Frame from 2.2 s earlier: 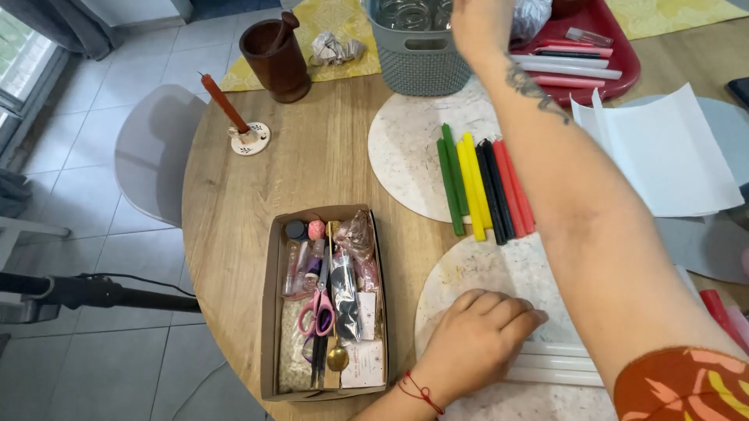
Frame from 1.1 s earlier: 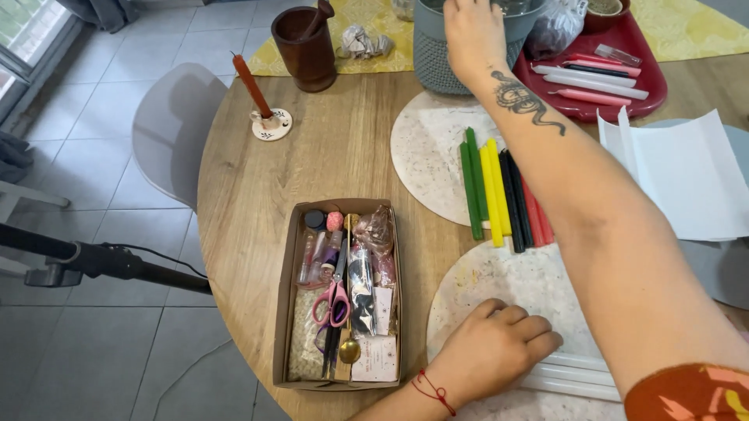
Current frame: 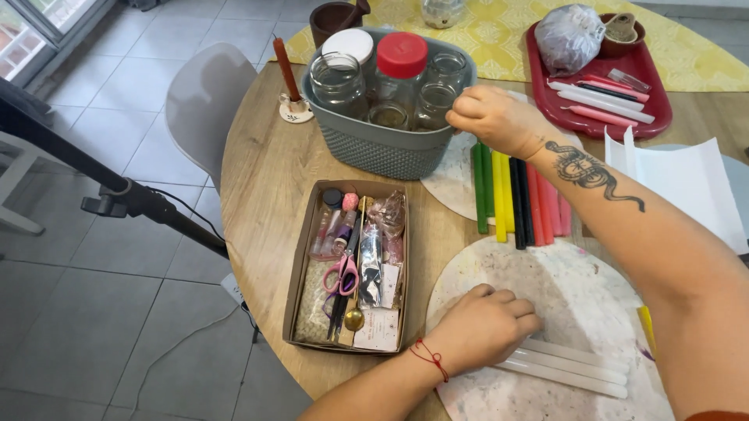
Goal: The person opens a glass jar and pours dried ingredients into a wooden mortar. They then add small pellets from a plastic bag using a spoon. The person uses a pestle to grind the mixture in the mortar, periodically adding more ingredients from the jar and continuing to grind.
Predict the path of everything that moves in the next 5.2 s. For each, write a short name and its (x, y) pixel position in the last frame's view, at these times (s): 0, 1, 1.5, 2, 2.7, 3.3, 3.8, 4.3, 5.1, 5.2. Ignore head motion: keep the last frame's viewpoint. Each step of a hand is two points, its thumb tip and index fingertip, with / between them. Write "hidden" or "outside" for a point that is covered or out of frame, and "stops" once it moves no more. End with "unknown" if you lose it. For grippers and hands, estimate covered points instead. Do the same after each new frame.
glass jar of dried petals: (351, 64) (352, 51) (360, 16) (460, 115) (698, 350) (662, 380) (679, 356) (643, 342) (664, 333) (659, 344)
white jar lid: (349, 46) (349, 42) hidden hidden (722, 327) (675, 365) (526, 282) (476, 280) (457, 281) (457, 281)
left hand: (517, 329)/(525, 329) (519, 331)/(522, 338) (522, 324)/(530, 329) (544, 308)/(562, 293) outside/(727, 305) (705, 375)/(718, 327) (552, 287)/(532, 262) (489, 292)/(482, 268) (510, 298)/(508, 269) (506, 299)/(503, 271)
right hand: (468, 110)/(455, 118) (366, 65)/(331, 34) (355, 11)/outside unknown

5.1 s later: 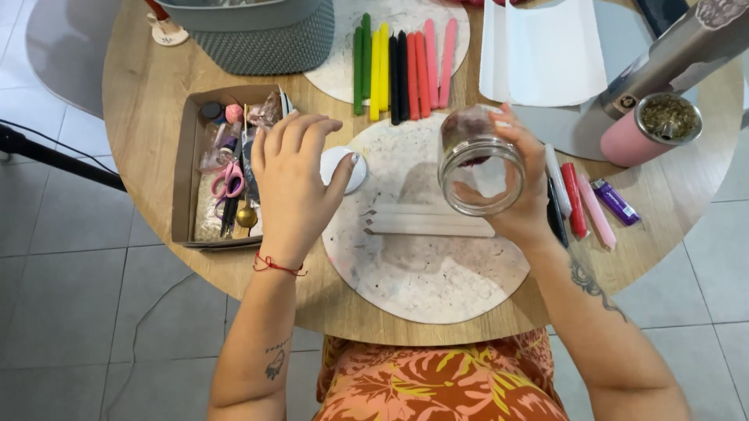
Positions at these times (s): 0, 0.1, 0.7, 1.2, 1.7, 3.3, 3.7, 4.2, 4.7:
glass jar of dried petals: (477, 161) (473, 172) (471, 169) (451, 131) (450, 129) (477, 137) (499, 124) stops
wooden mortar: outside outside outside outside outside hidden (422, 145) (414, 149) (411, 161)
wooden pestle: outside outside outside outside outside hidden (444, 161) (436, 161) (490, 269)
slim silver metal tool: hidden hidden hidden hidden hidden hidden (455, 150) (438, 154) (508, 255)
left hand: (350, 162)/(337, 132) (348, 164)/(335, 135) (328, 139)/(328, 138) outside outside unknown
right hand: (445, 186)/(496, 133) (444, 189)/(489, 136) (444, 196)/(492, 127) (444, 181)/(481, 114) (451, 187)/(488, 120) (457, 172)/(514, 121) (477, 191)/(549, 120) (446, 163)/(451, 147) (511, 279)/(525, 258)

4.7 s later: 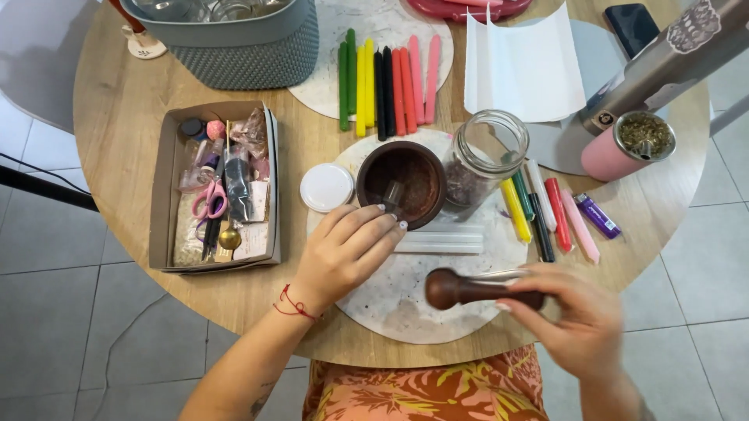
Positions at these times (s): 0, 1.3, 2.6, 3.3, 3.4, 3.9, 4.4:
glass jar of dried petals: (480, 164) (479, 164) (449, 83) (480, 130) (473, 149) (465, 146) (464, 152)
wooden mortar: (400, 185) (394, 159) stops
wooden pestle: (480, 290) (440, 279) stops
slim silver metal tool: (497, 276) (450, 254) stops
small clear vial: (392, 194) hidden (317, 263) hidden hidden hidden (286, 205)
left hand: (395, 227)/(396, 228) (399, 152)/(388, 151) (329, 266)/(311, 249) (324, 269)/(307, 259) (301, 270)/(295, 270) (187, 226)/(165, 234) (204, 224)/(172, 231)
right hand: (502, 303)/(516, 281) (451, 194)/(510, 125) (476, 90)/(422, 68) (459, 163)/(498, 103) (450, 180)/(483, 123) (450, 180)/(495, 118) (459, 183)/(505, 113)

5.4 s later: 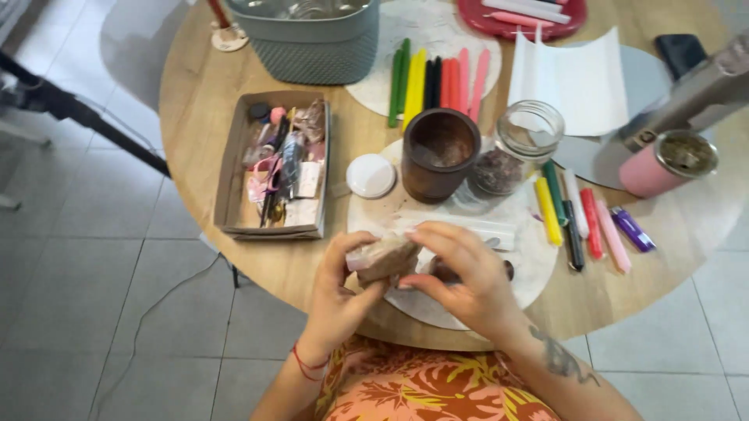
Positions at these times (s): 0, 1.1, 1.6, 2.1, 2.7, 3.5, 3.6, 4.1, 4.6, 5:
plastic bag of pellets: (383, 257) (383, 272) (376, 275) (373, 265) (368, 262) (399, 254) (397, 255) (389, 239) (345, 268) (336, 283)
left hand: (383, 278)/(368, 236) (392, 251)/(392, 255) (388, 261)/(392, 248) (388, 262)/(383, 274) (388, 254)/(380, 271) (393, 251)/(384, 264) (384, 243)/(379, 257) (377, 314)/(387, 189) (390, 297)/(366, 240) (378, 306)/(354, 257)
right hand: (410, 271)/(420, 236) (409, 256)/(409, 255) (411, 253)/(408, 261) (414, 242)/(408, 261) (400, 251)/(404, 250) (401, 240)/(411, 244) (403, 241)/(413, 247) (400, 250)/(397, 248) (323, 209)/(299, 184) (272, 206)/(277, 209)

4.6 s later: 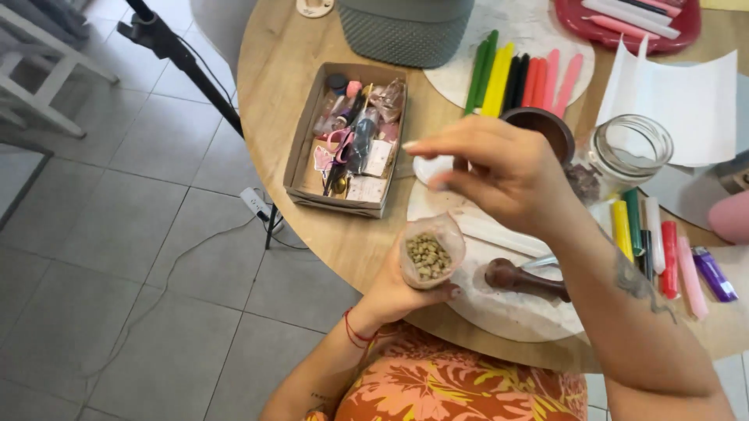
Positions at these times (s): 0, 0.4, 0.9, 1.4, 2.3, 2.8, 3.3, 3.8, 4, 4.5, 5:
plastic bag of pellets: (429, 253) (418, 269) (416, 268) (422, 247) (478, 227) (477, 225) (481, 228) (478, 228) (474, 230) (470, 230) (461, 237)
gold spoon: (350, 154) (350, 154) (351, 117) (475, 105) (519, 223) (529, 238) (535, 217) (563, 191) (582, 153) (580, 138) (626, 160)
left hand: (457, 291)/(438, 228) (442, 297)/(423, 243) (448, 301)/(429, 242) (452, 284)/(424, 224) (493, 251)/(467, 204) (493, 256)/(471, 204) (496, 257)/(473, 208) (498, 258)/(471, 208) (494, 261)/(468, 211) (495, 259)/(462, 208) (474, 265)/(460, 210)
right hand: (429, 189)/(412, 158) (340, 177)/(344, 180) (359, 112)/(349, 105) (474, 115)/(457, 78) (554, 215)/(543, 223) (531, 231)/(524, 227) (562, 218)/(553, 215) (592, 193)/(585, 188) (606, 155)/(600, 155) (608, 146)/(595, 143) (613, 173)/(625, 194)

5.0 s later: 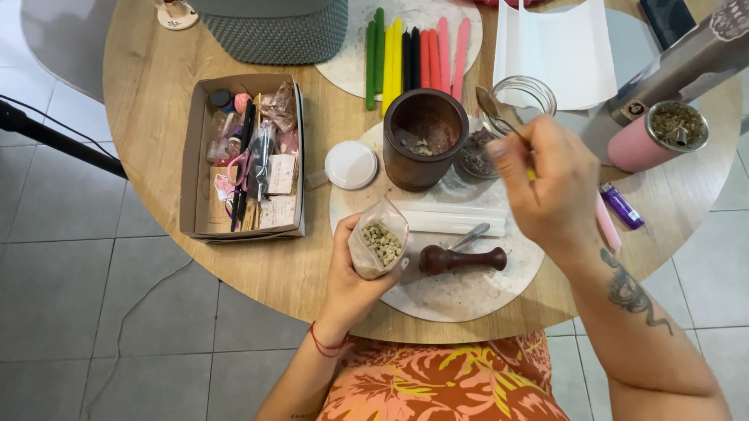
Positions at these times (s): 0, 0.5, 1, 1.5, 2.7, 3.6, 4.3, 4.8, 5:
wooden mortar: (424, 138) (430, 166) (433, 172) (429, 143) (420, 144) stops
plastic bag of pellets: (379, 240) (373, 249) (375, 249) (376, 252) (402, 246) (396, 246) (400, 248) (387, 251) (387, 256)
gold spoon: (508, 129) (451, 243) (453, 261) (453, 195) (431, 236) (458, 126) (479, 175) (494, 210) (494, 210)
left hand: (399, 264)/(371, 213) (395, 270)/(365, 219) (400, 269)/(367, 224) (400, 274)/(369, 228) (414, 273)/(391, 225) (407, 274)/(386, 224) (411, 283)/(387, 216) (395, 252)/(385, 223) (378, 237)/(381, 233)
right hand: (498, 146)/(514, 164) (445, 206)/(462, 239) (448, 218)/(465, 249) (441, 179)/(461, 205) (458, 232)/(445, 228) (477, 128)/(477, 127) (447, 239)/(445, 205) (396, 236)/(415, 225) (401, 247)/(410, 214)

